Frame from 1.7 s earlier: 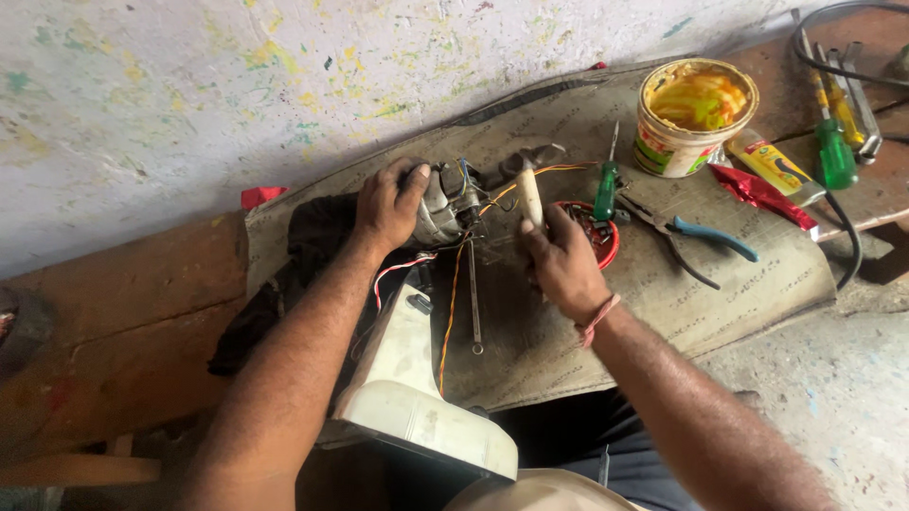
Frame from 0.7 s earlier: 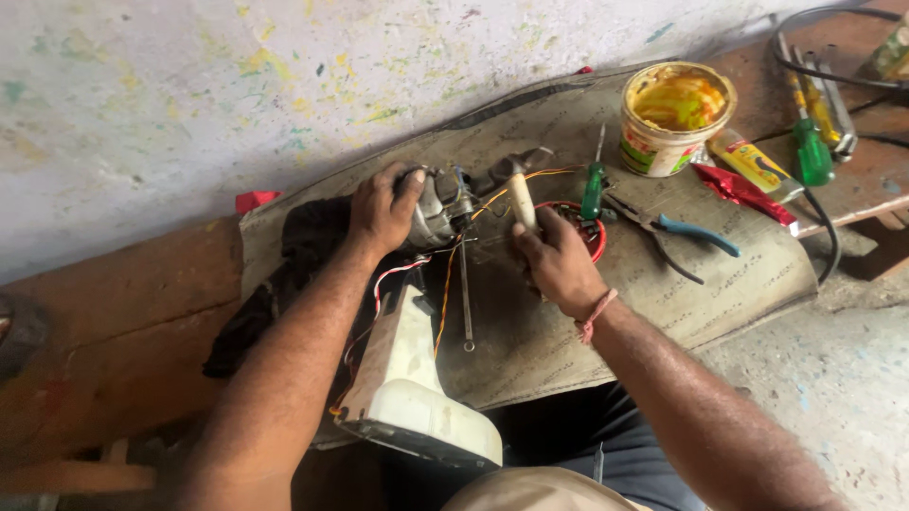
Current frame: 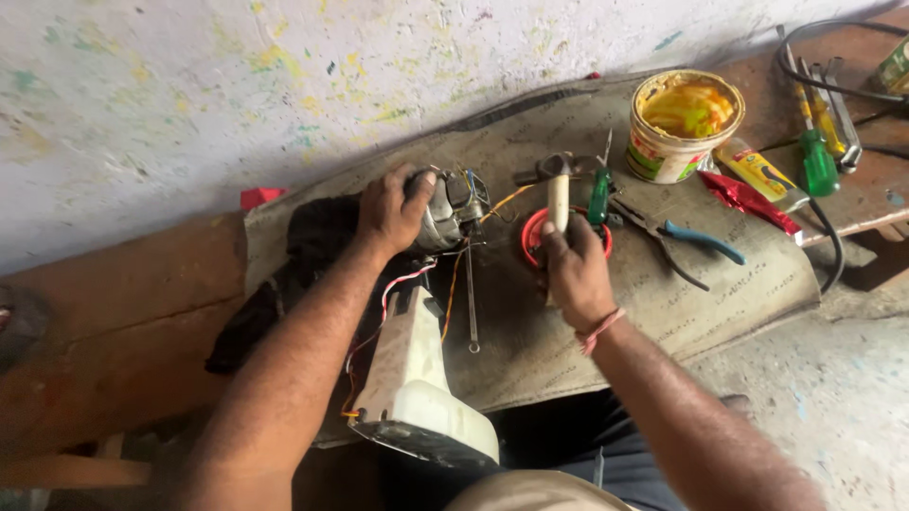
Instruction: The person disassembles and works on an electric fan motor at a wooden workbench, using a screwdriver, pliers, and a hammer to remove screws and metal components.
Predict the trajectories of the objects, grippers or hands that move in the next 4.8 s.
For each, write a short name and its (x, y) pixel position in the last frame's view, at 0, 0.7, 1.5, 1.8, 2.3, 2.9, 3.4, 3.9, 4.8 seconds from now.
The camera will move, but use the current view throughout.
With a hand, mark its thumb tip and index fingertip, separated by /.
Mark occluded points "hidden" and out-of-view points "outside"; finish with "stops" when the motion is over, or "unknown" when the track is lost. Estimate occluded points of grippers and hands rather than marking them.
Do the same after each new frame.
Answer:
fan motor with white plastic stand: (447, 212) (446, 213) (451, 212) (464, 215) (451, 210) (460, 213) (454, 215) (449, 219) (431, 222)
wooden-handled hammer: (558, 200) (531, 202) (542, 191) (563, 135) (556, 156) (573, 173) stops
left hand: (433, 178)/(422, 172) (432, 180)/(425, 170) (440, 178)/(431, 171) (458, 180)/(437, 171) (378, 212)/(378, 213) (404, 199)/(396, 234) (391, 208)/(394, 235) (392, 218)/(390, 225) (388, 210)/(393, 240)
right hand: (546, 226)/(548, 238) (524, 234)/(527, 243) (530, 222)/(540, 238) (583, 168)/(589, 150) (551, 163)/(562, 145) (493, 292)/(494, 285) (490, 289)/(494, 283) (457, 258)/(455, 207) (444, 259)/(425, 178)

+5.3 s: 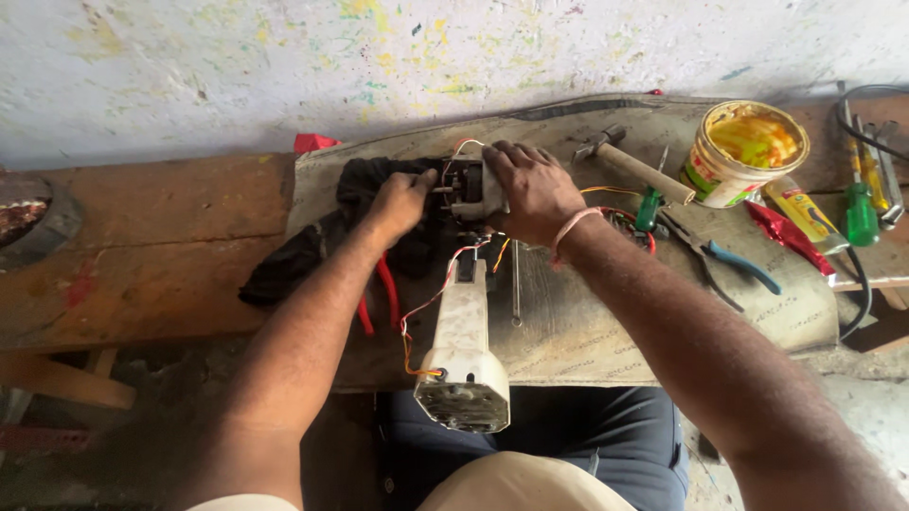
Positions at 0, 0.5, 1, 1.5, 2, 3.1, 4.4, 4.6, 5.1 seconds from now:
fan motor with white plastic stand: (479, 192) (481, 191) (481, 191) (480, 190) (480, 191) (476, 186) (492, 183) stops
left hand: (433, 172)/(428, 194) (445, 170)/(426, 205) (443, 175)/(436, 204) (436, 181)/(430, 186) (440, 178)/(437, 182) (436, 172)/(430, 184) (421, 191)/(422, 185) (418, 196)/(422, 185) (424, 188)/(423, 186)
right hand: (492, 225)/(490, 147) (492, 224)/(491, 148) (492, 224)/(493, 147) (492, 222)/(493, 146) (494, 222)/(494, 146) (492, 219)/(508, 156) (696, 262)/(723, 246) stops

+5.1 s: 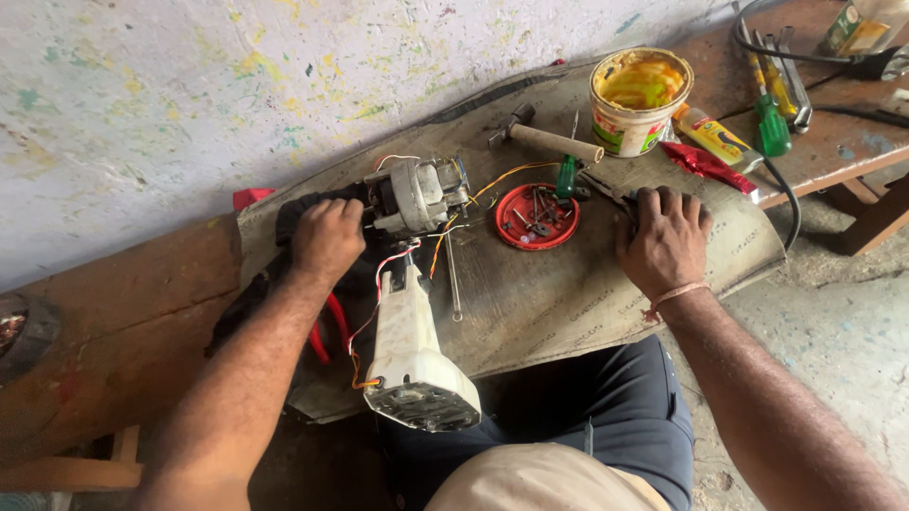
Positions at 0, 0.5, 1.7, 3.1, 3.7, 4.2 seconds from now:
right hand: (619, 218)/(640, 197) (622, 218)/(640, 199) (619, 219)/(639, 198) (622, 223)/(641, 202) (625, 219)/(642, 201) (484, 327)/(455, 283)

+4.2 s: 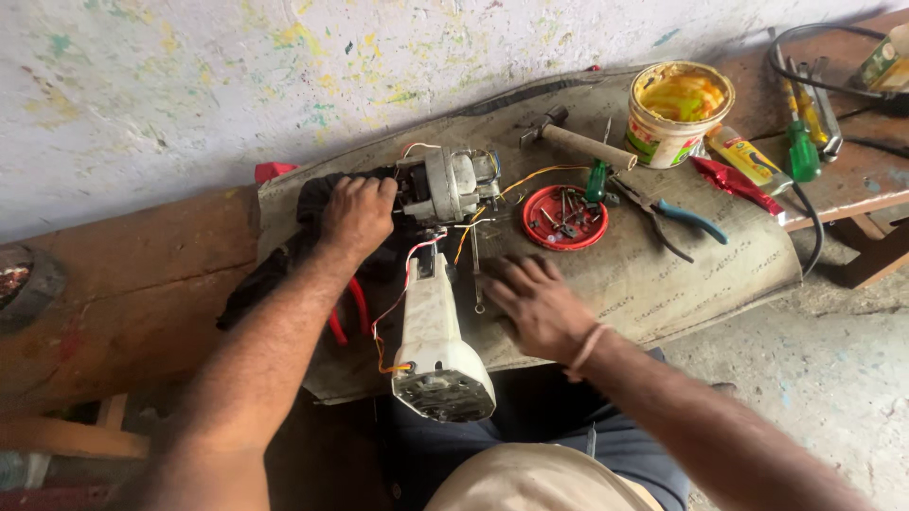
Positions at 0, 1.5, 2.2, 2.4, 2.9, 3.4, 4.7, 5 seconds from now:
fan motor with white plastic stand: (449, 185) (410, 195) (465, 182) (462, 183) (458, 183) (460, 182) (462, 188) (454, 192)
slim steel wrench: (476, 267) (612, 197) (529, 175) (524, 170) (509, 185) (483, 82) (547, 255) (549, 252)
left hand: (383, 197)/(384, 193) (586, 183)/(593, 157) (458, 157)/(451, 159) (457, 163)/(452, 160) (457, 172)/(447, 171) (453, 164)/(449, 159) (405, 185)/(401, 207) (401, 183)/(382, 180)
right hand: (502, 323)/(479, 276) (561, 194)/(556, 199) (502, 164)/(497, 166) (492, 163)/(491, 168) (497, 180)/(490, 180) (462, 91)/(475, 118) (519, 250)/(516, 254) (524, 244)/(517, 250)

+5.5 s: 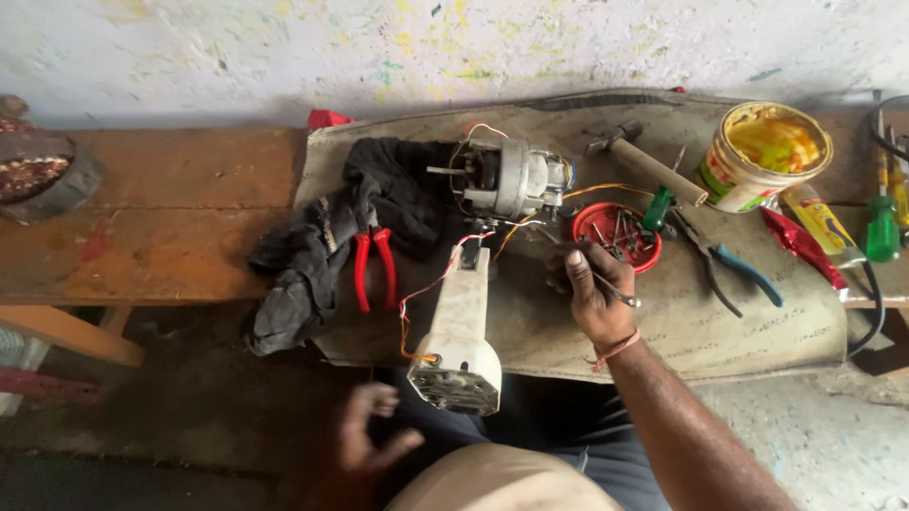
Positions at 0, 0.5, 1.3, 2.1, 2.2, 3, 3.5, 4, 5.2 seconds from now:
fan motor with white plastic stand: (511, 179) (512, 175) (520, 149) (517, 157) (522, 155) (509, 157) (514, 146) (521, 139) (518, 156)
slim steel wrench: (592, 273) (566, 353) (605, 166) (529, 117) (531, 119) (548, 151) (536, 131) (555, 65) (548, 212)
left hand: (428, 439)/(396, 385) (471, 417)/(458, 357) outside/(435, 33) (512, 115)/(477, 96) (506, 116)/(483, 105) (465, 174)/(460, 149) (495, 142)/(481, 122) (496, 150)/(477, 114) (492, 125)/(475, 130)
right hand: (573, 254)/(558, 259) (547, 363)/(542, 343) (556, 200)/(588, 142) (514, 168)/(514, 117) (522, 150)/(514, 105) (537, 163)/(539, 142) (526, 141)/(533, 135) (544, 70)/(550, 68) (532, 216)/(525, 192)

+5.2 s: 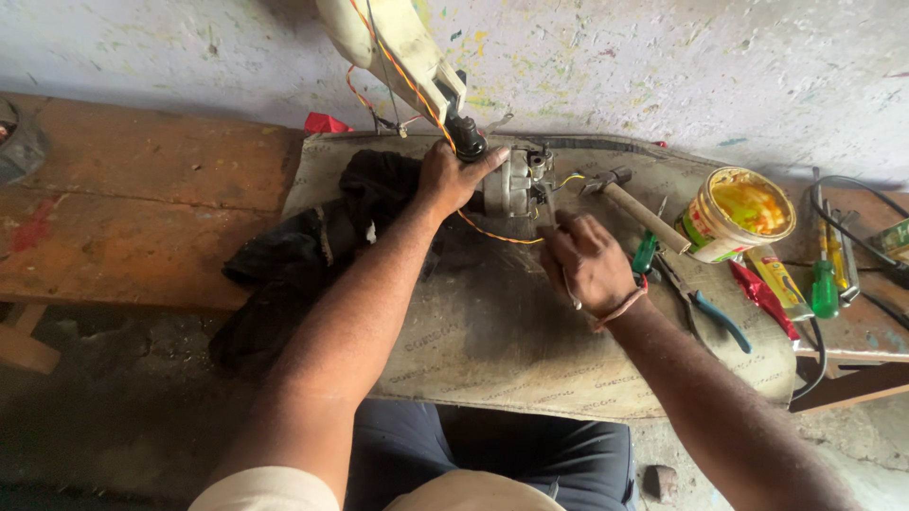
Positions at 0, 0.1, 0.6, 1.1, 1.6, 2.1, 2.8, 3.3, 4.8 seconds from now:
slim steel wrench: (561, 248) (562, 248) (547, 250) (542, 247) (562, 124) (574, 237) (535, 258) (533, 256) (531, 268)
right hand: (543, 250)/(542, 227) (544, 250)/(543, 227) (531, 256)/(532, 232) (528, 253)/(535, 241) (521, 153)/(531, 163) (545, 222)/(546, 227) (513, 272)/(531, 257) (517, 263)/(530, 249) (513, 271)/(525, 257)

